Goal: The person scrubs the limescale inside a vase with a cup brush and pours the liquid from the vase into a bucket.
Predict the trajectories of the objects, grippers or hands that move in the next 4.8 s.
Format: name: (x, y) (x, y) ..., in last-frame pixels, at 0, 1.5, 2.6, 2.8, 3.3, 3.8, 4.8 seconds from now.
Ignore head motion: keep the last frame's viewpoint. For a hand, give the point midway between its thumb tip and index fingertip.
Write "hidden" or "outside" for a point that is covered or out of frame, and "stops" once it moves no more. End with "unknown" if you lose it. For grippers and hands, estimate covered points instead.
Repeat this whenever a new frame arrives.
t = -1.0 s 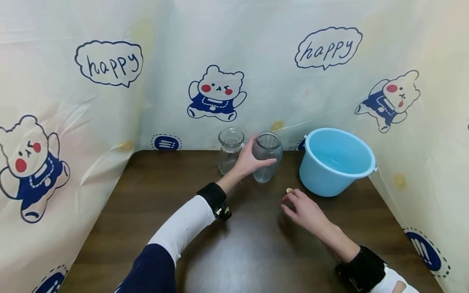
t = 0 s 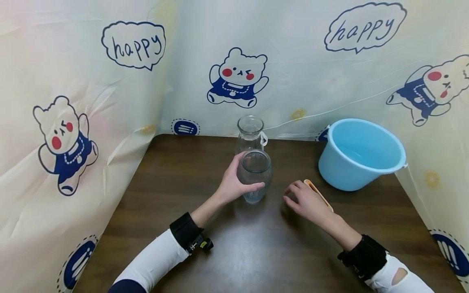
white and orange cup brush: (331, 211) (331, 211) (338, 224) (338, 224) (326, 198) (307, 147) (280, 108)
left hand: (249, 168) (251, 172) (212, 178) (212, 179) (212, 181) stops
right hand: (278, 198) (279, 198) (317, 210) (317, 209) (305, 179) (297, 136) (272, 94)

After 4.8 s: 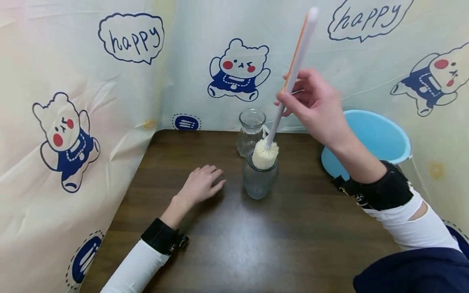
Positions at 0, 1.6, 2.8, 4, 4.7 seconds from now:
white and orange cup brush: (284, 102) hidden (267, 163) (265, 163) (267, 155)
left hand: (217, 178) (254, 160) (255, 165) stops

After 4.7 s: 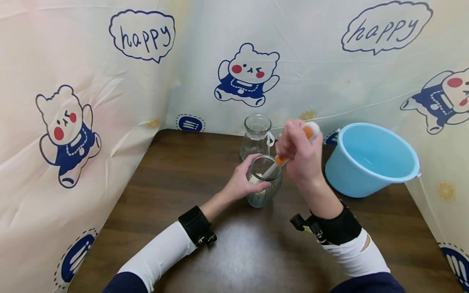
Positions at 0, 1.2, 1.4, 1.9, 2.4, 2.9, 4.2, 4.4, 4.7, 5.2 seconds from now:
right hand: (282, 136) (270, 134) (266, 138) (274, 135) (274, 133) (272, 134) (274, 138) (267, 148) (271, 150) (270, 151)

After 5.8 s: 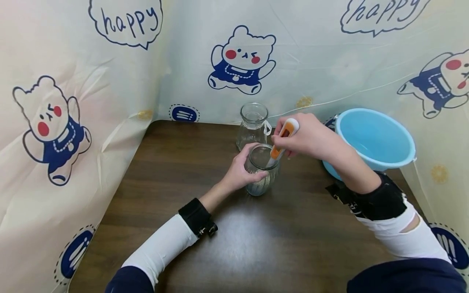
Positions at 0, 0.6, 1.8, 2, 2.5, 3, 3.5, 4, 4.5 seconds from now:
white and orange cup brush: (273, 160) (273, 155) (277, 138) (270, 147) (269, 152) (277, 152) (276, 153) (268, 162) (270, 154)
right hand: (271, 139) (273, 131) (277, 108) (270, 117) (266, 123) (275, 118) (275, 123) (261, 143) (261, 145)

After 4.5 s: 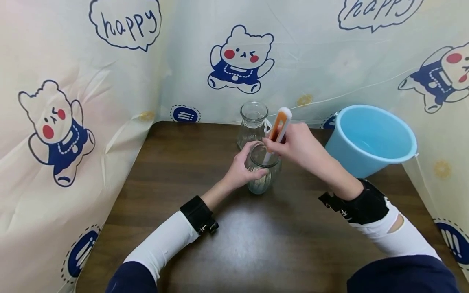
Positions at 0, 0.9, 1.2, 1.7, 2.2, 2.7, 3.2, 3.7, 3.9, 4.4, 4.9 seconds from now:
white and orange cup brush: (269, 152) (267, 154) (270, 153) (273, 148) (273, 145) (270, 142) (269, 137) (270, 137) (276, 130) (277, 134) (279, 133)
right hand: (260, 143) (259, 142) (262, 140) (267, 134) (265, 127) (261, 125) (262, 119) (265, 115) (269, 109) (270, 113) (273, 109)

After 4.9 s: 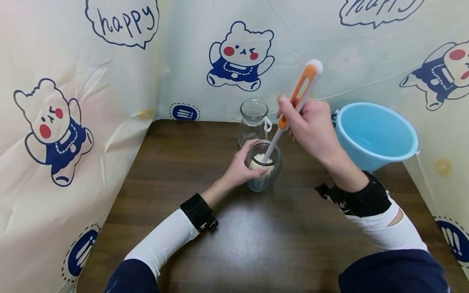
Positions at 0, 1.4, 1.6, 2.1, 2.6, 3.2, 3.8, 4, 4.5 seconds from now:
white and orange cup brush: (279, 132) (271, 148) (269, 150) (269, 156) (269, 153) (278, 141) (274, 138) (270, 143) (269, 141)
right hand: (273, 108) (262, 133) (261, 136) (261, 143) (262, 139) (271, 126) (269, 124) (263, 128) (263, 125)

